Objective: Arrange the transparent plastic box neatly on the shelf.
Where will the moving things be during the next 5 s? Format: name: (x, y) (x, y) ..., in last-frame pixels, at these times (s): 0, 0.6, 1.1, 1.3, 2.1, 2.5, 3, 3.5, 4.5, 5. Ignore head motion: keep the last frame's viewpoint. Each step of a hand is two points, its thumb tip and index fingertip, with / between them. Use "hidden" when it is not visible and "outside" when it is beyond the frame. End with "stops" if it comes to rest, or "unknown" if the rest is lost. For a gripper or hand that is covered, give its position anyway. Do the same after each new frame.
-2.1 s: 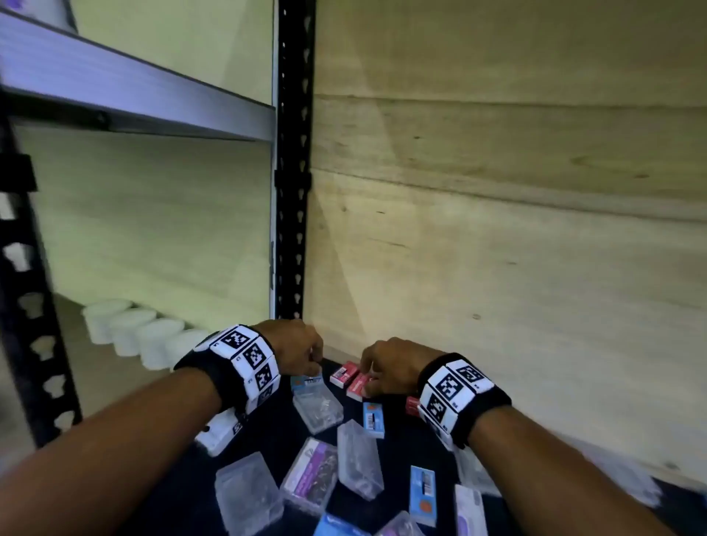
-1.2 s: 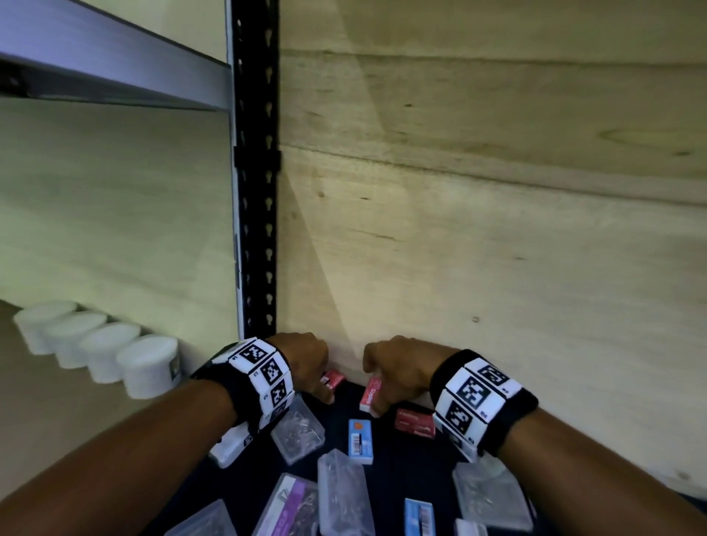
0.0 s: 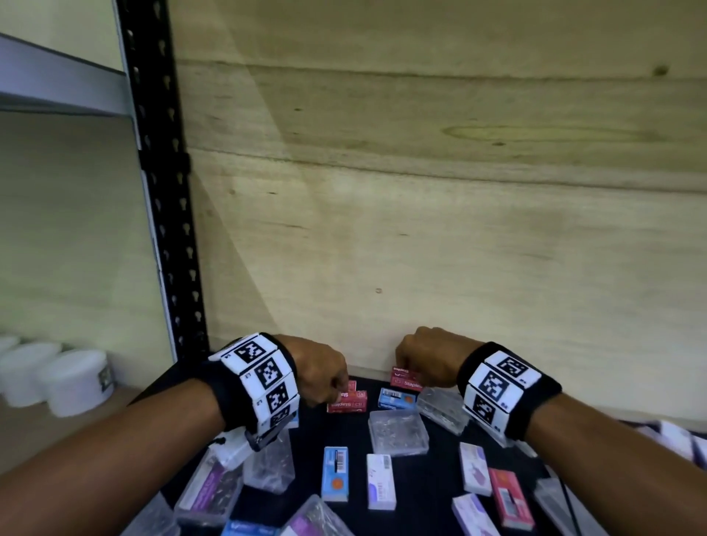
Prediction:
clear plastic box with purple label: (227, 411) (227, 411) (227, 411) (228, 415) (238, 393) (248, 361) (246, 346) (246, 337) (243, 355) (245, 356)
clear plastic box with purple label: (398, 432) (398, 432) (398, 432) (397, 430) (363, 378) (329, 364) (310, 349) (298, 355) (288, 363) (291, 361)
left hand: (342, 392)/(344, 391) (336, 396)/(341, 396) (260, 392)/(266, 380) (219, 420)/(257, 394) (254, 392)/(256, 360) (269, 349)/(267, 335) (265, 321)/(269, 338) (246, 350)/(248, 331) (231, 362)/(244, 334) (211, 403)/(212, 378)
right hand: (414, 377)/(405, 368) (415, 384)/(404, 369) (401, 435)/(381, 407) (411, 450)/(380, 412) (362, 367)/(369, 377) (322, 331)/(338, 364) (311, 320)/(321, 338) (305, 342)/(303, 338) (301, 355)/(303, 337) (306, 408)/(268, 400)

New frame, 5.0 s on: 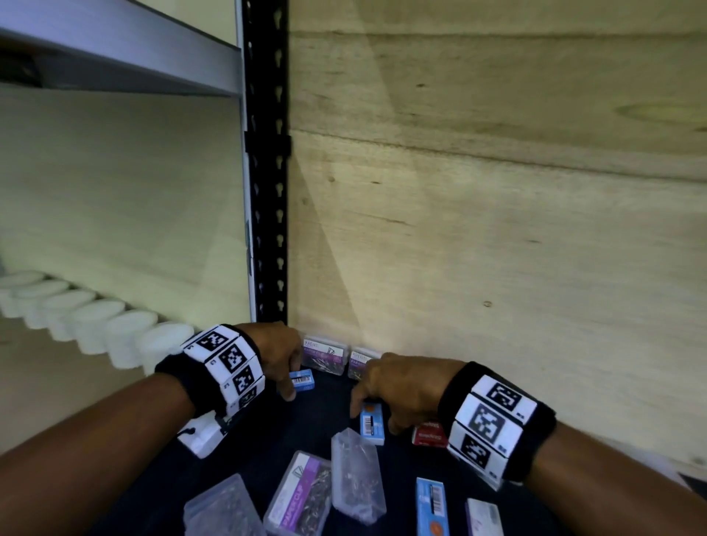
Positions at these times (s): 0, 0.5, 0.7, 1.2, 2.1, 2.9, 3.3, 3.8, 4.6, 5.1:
small blue staple box: (302, 380) (318, 372) (377, 376) (535, 445) (556, 506) (545, 502) (545, 502) (545, 502) (545, 502) hidden
small blue staple box: (372, 423) (393, 394) (461, 392) (654, 459) (666, 528) outside outside outside hidden hidden
clear plastic box with purple label: (581, 472) (581, 472) (581, 472) (581, 472) (581, 472) (575, 463) (584, 468) (588, 434) (342, 371) (313, 383)
clear plastic box with purple label: hidden hidden hidden (698, 510) (698, 510) (688, 494) (678, 489) outside (444, 405) (382, 398)
left hand: (292, 400)/(292, 372) (307, 386)/(310, 362) (370, 391)/(370, 362) (530, 467)/(520, 424) (547, 529)/(543, 486) (557, 467)/(583, 434) (573, 480)/(585, 439) (615, 445)/(592, 403) (369, 336)/(337, 353) (330, 351)/(303, 365)
right hand: (393, 425)/(350, 408) (407, 406)/(383, 375) (474, 410)/(454, 376) (684, 494)/(665, 444) outside/(685, 516) (681, 505)/(634, 447) (676, 516)/(657, 466) (699, 474)/(670, 423) (439, 358)/(468, 386) (384, 372)/(407, 384)

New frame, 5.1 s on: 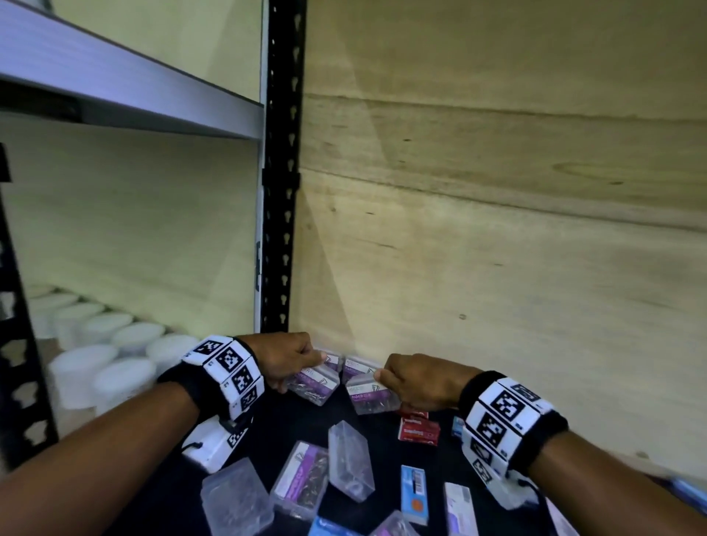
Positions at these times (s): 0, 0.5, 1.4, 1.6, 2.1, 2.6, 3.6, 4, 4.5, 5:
clear plastic box with purple label: (372, 393) (371, 394) (364, 394) (362, 392) (361, 393) (357, 385) stops
clear plastic box with purple label: (300, 480) (300, 480) (300, 480) (300, 480) (300, 480) (301, 479) (314, 439) (294, 419) (288, 410) (289, 403)
clear plastic box with purple label: (350, 460) (350, 460) (350, 460) (350, 460) (350, 460) (350, 461) (394, 420) (370, 411) (349, 408) (346, 409)
left hand: (328, 356)/(304, 368) (327, 361)/(309, 371) (303, 379)/(313, 364) (301, 376)/(313, 360) (303, 371)/(304, 352) (308, 468)/(301, 429) (297, 460)/(314, 417) (284, 428)/(296, 396) (272, 411)/(277, 390) (278, 402)/(280, 384)
right hand: (375, 373)/(394, 386) (373, 374)/(394, 391) (373, 381)/(389, 391) (370, 382)/(386, 391) (371, 378)/(383, 379) (363, 475)/(341, 403) (404, 464)/(370, 405) (370, 414)/(360, 390) (351, 418)/(347, 384) (351, 418)/(355, 394)

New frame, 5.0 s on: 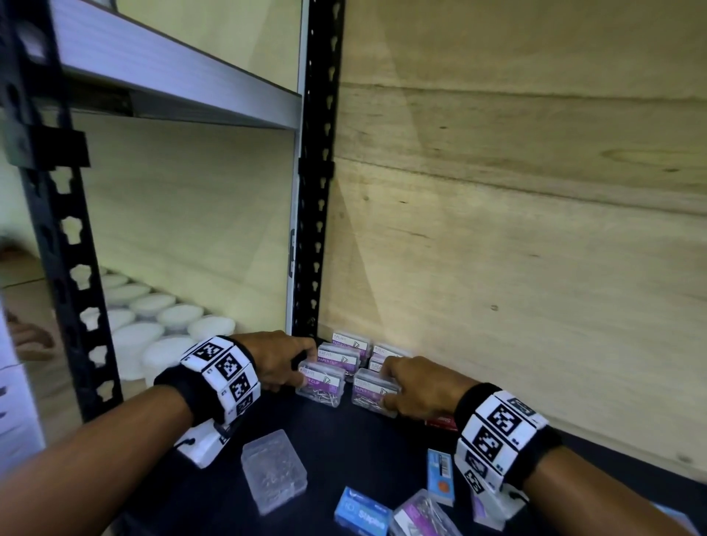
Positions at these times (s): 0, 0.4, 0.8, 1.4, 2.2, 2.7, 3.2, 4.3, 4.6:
clear plastic box with purple label: (274, 471) (274, 471) (274, 471) (296, 481) (311, 429) (312, 422) (309, 417) (303, 406) (304, 403)
clear plastic box with purple label: (424, 517) (424, 517) (424, 517) (421, 507) (388, 423) (375, 419) (375, 421) (368, 414) (362, 414)
left hand: (310, 381)/(312, 365) (301, 395)/(297, 354) (259, 421)/(295, 424) (265, 514)/(306, 464) (318, 430)/(321, 421) (319, 403)/(317, 407) (296, 422)/(301, 406) (287, 402)/(294, 383) (289, 399)/(295, 379)
right hand: (380, 400)/(383, 378) (383, 400)/(387, 365) (397, 456)/(417, 448) outside (397, 476)/(397, 380) (394, 442)/(379, 384) (381, 441)/(380, 405) (362, 428)/(355, 389) (358, 423)/(359, 390)

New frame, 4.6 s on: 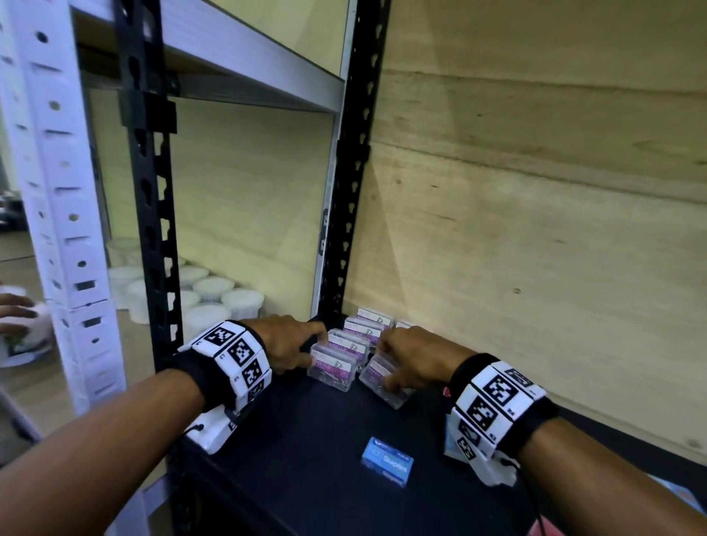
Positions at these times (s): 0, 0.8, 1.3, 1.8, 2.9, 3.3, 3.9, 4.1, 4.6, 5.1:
clear plastic box with purple label: hidden hidden hidden outside outside outside (598, 427) (517, 403) (366, 397) (322, 398)
clear plastic box with purple label: hidden hidden hidden hidden outside outside outside (629, 428) (455, 406) (399, 417)
left hand: (320, 361)/(325, 344) (319, 361)/(327, 340) (320, 360)/(321, 321) (458, 369)/(448, 345) outside outside (616, 397)/(553, 396) (529, 375)/(483, 368) (379, 380)/(365, 372) (328, 382)/(326, 372)
right hand: (383, 385)/(384, 358) (380, 387)/(379, 361) (406, 376)/(402, 339) (553, 407)/(537, 366) outside outside outside (615, 374)/(632, 416) (453, 377)/(479, 398) (400, 396)/(420, 419)

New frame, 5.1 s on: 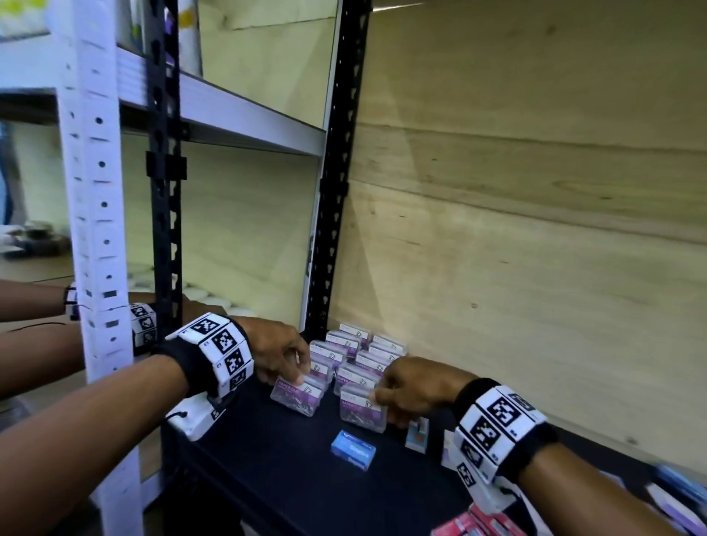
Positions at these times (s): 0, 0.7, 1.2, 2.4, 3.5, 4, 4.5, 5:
clear plastic box with purple label: (362, 409) (347, 405) (356, 410) stops
clear plastic box with purple label: hidden hidden hidden outside (660, 438) (488, 374) (344, 354) (262, 381)
clear plastic box with purple label: hidden hidden hidden outside outside (593, 409) (417, 379) (328, 393)
left hand: (305, 382)/(305, 375) (299, 371)/(307, 354) (439, 379)/(432, 367) outside (680, 426)/(652, 424) (493, 368)/(487, 360) (347, 351)/(352, 343) (254, 372)/(273, 365)
right hand: (366, 394)/(383, 414) (354, 387)/(364, 398) (501, 404)/(505, 406) outside outside (578, 399)/(571, 408) (406, 376)/(409, 369) (330, 392)/(326, 373)

